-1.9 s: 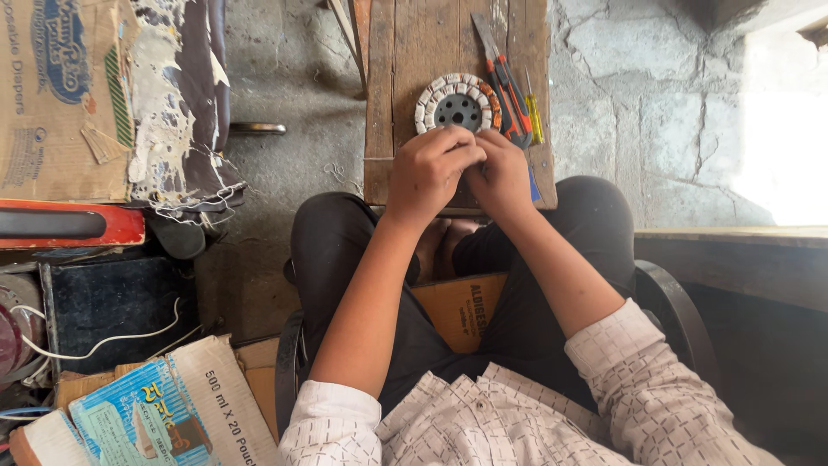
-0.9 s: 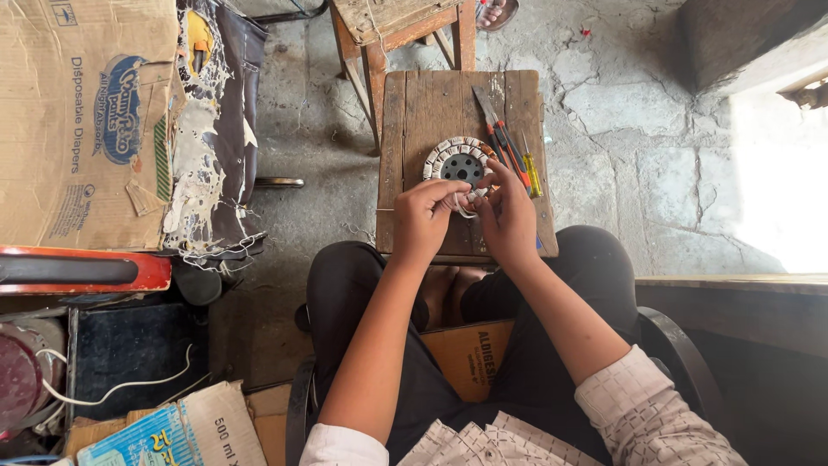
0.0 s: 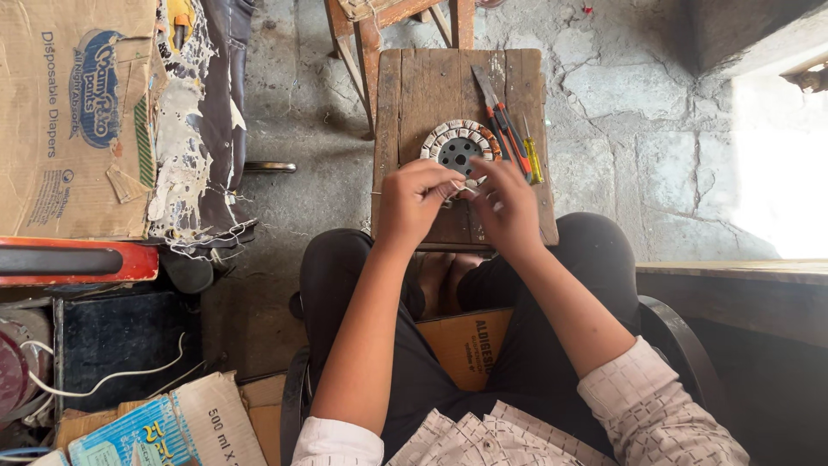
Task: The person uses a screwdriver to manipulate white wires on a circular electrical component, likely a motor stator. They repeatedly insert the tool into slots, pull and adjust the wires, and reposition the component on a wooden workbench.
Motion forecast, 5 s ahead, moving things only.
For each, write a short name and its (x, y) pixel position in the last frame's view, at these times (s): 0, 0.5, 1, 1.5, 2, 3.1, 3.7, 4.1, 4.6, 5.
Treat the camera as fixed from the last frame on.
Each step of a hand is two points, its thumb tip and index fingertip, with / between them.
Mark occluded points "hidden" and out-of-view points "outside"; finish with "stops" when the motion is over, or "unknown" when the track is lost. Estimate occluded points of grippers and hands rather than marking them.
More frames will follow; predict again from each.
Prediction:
white string: (462, 188) (458, 196) (489, 204) (502, 194) (507, 216) (473, 212) (443, 289) (450, 204) (329, 245) (415, 275)
left hand: (459, 182)/(461, 174) (466, 188)/(467, 168) (498, 196)/(498, 190) (469, 194)/(477, 178) (518, 210)/(522, 199) (428, 154)/(418, 146) (456, 192)/(450, 177) (449, 199)/(429, 182) (119, 152)/(103, 159) (405, 188)/(392, 201)
right hand: (470, 198)/(471, 166) (473, 199)/(469, 189) (473, 197)/(469, 181) (516, 173)/(512, 172) (475, 200)/(479, 191) (530, 186)/(534, 190) (453, 460)/outside (470, 206)/(466, 176) (404, 289)/(403, 278) (381, 390)/(390, 378)

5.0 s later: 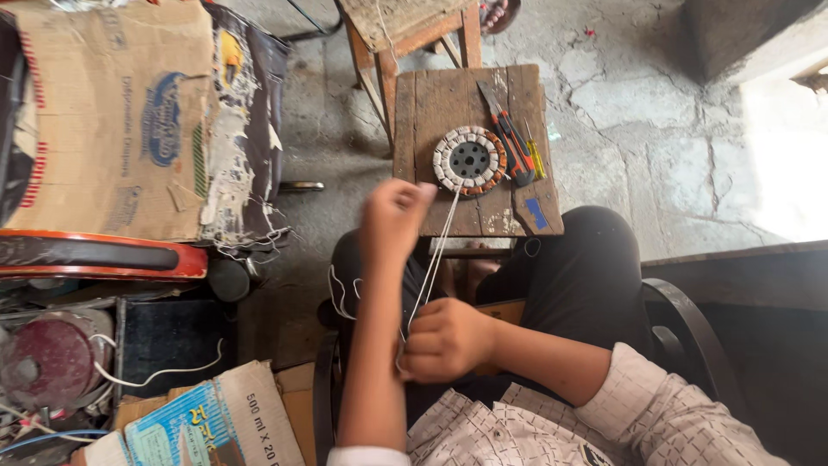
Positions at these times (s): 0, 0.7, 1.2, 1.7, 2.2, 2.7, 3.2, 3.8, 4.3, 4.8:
white string: (431, 265) (428, 302) (435, 300) (365, 310) (362, 312) (361, 313) (430, 274) (439, 260) (436, 278) (431, 255)
left hand: (421, 190)/(410, 203) (459, 215)/(451, 208) (448, 194)/(443, 183) (460, 196)/(455, 200) (460, 196)/(449, 187) (456, 196)/(455, 196) (380, 169)/(383, 174) (466, 203)/(468, 190) (447, 198)/(455, 185) (436, 183)/(420, 181)
right hand: (402, 372)/(410, 360) (479, 193)/(480, 186) (464, 201)/(463, 195) (491, 180)/(494, 180) (486, 181)/(487, 181) (480, 185)/(483, 185) (465, 196)/(465, 185) (502, 208)/(497, 213) (418, 437)/(409, 420) (423, 377)/(429, 360)

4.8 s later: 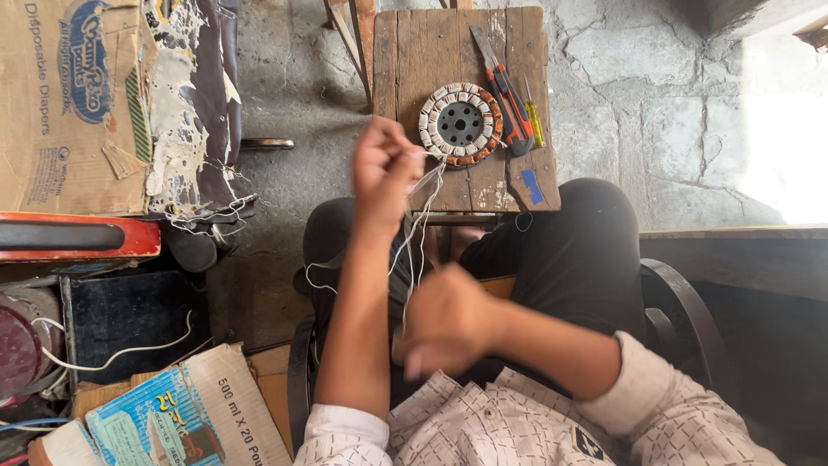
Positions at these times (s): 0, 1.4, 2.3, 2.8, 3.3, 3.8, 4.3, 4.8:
white string: (417, 233) (434, 194) (428, 227) (314, 183) (232, 260) (396, 224) (440, 194) (436, 216)
left hand: (421, 150)/(404, 147) (436, 153)/(436, 141) (225, 191)/(247, 215) outside/(6, 202) (79, 292)/(60, 315) (368, 183)/(364, 179) (432, 153)/(426, 154) (437, 162)/(436, 161)
right hand: (408, 364)/(414, 344) (470, 180)/(471, 191) (442, 237)/(439, 228) (449, 179)/(454, 173) (439, 186)/(445, 181) (451, 172)/(455, 167) stops

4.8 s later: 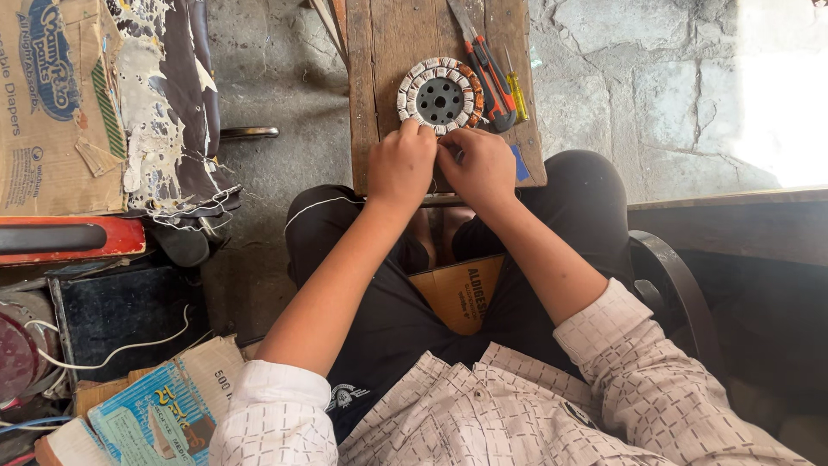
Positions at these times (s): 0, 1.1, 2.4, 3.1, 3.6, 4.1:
white string: (424, 198) (431, 179) (428, 165) (422, 208) (425, 259) (428, 257)
left hand: (422, 142)/(421, 142) (430, 140)/(426, 138) (429, 130)/(411, 111) (433, 131)/(412, 109) (434, 131)/(413, 110) (435, 132)/(418, 135)
right hand: (440, 149)/(445, 144) (439, 148)/(438, 132) (393, 242)/(406, 233) (377, 310)/(397, 290) (390, 434)/(409, 417) (462, 458)/(461, 450)

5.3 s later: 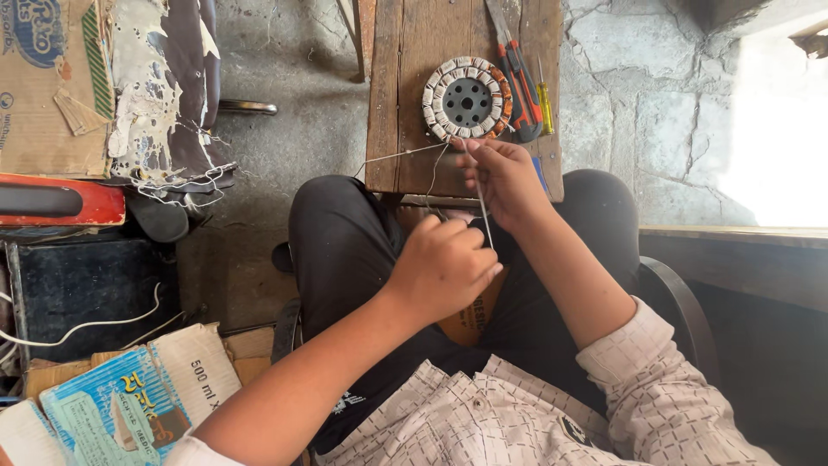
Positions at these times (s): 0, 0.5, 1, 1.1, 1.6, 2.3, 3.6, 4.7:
white string: (474, 181) (431, 176) (449, 178) (457, 178) (438, 153) (442, 159) (427, 193) (446, 152)
left hand: (501, 270)/(482, 267) (421, 175)/(430, 185) (447, 206)/(442, 207) (461, 222)/(456, 220) (427, 157)/(422, 152) (435, 163)/(430, 164) (444, 165)/(438, 164) (447, 173)/(438, 182)
right hand: (474, 142)/(460, 145) (432, 214)/(430, 204) (456, 161)/(453, 162) (457, 154)/(453, 159) (472, 140)/(466, 146) (474, 143)/(472, 151) (426, 282)/(427, 280) (447, 164)/(446, 162)

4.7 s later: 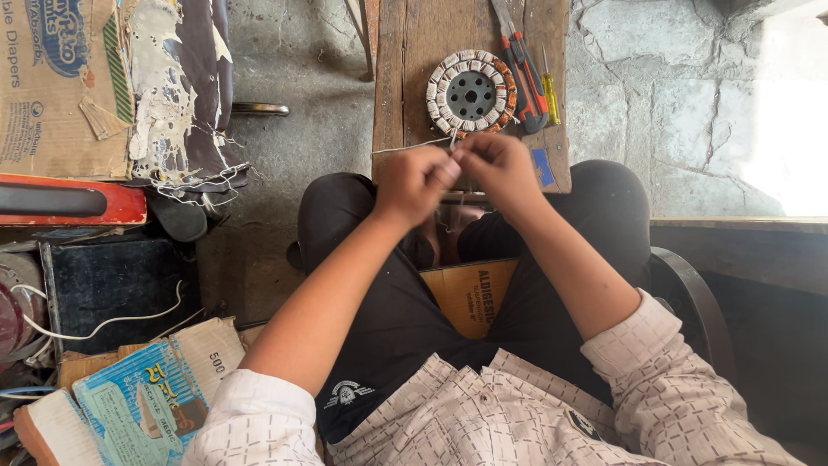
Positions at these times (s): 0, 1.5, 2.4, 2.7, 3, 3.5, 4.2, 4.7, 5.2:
white string: (453, 146) (454, 150) (456, 148) (453, 146) (455, 150) (454, 149) (444, 171) (448, 162) (446, 164)
left hand: (454, 167)/(446, 176) (456, 163)/(449, 168) (460, 165)/(451, 172) (449, 154)/(448, 159) (456, 168)/(452, 169) (451, 155)/(449, 168) (442, 152)/(440, 154) (443, 154)/(443, 152) (445, 160)/(443, 160)
right hand: (455, 158)/(454, 157) (454, 203)/(446, 198) (461, 160)/(460, 163) (449, 191)/(449, 190) (462, 166)/(455, 161) (457, 166)/(454, 167) (446, 254)/(442, 251) (535, 119)/(553, 97) (542, 117)/(560, 116)

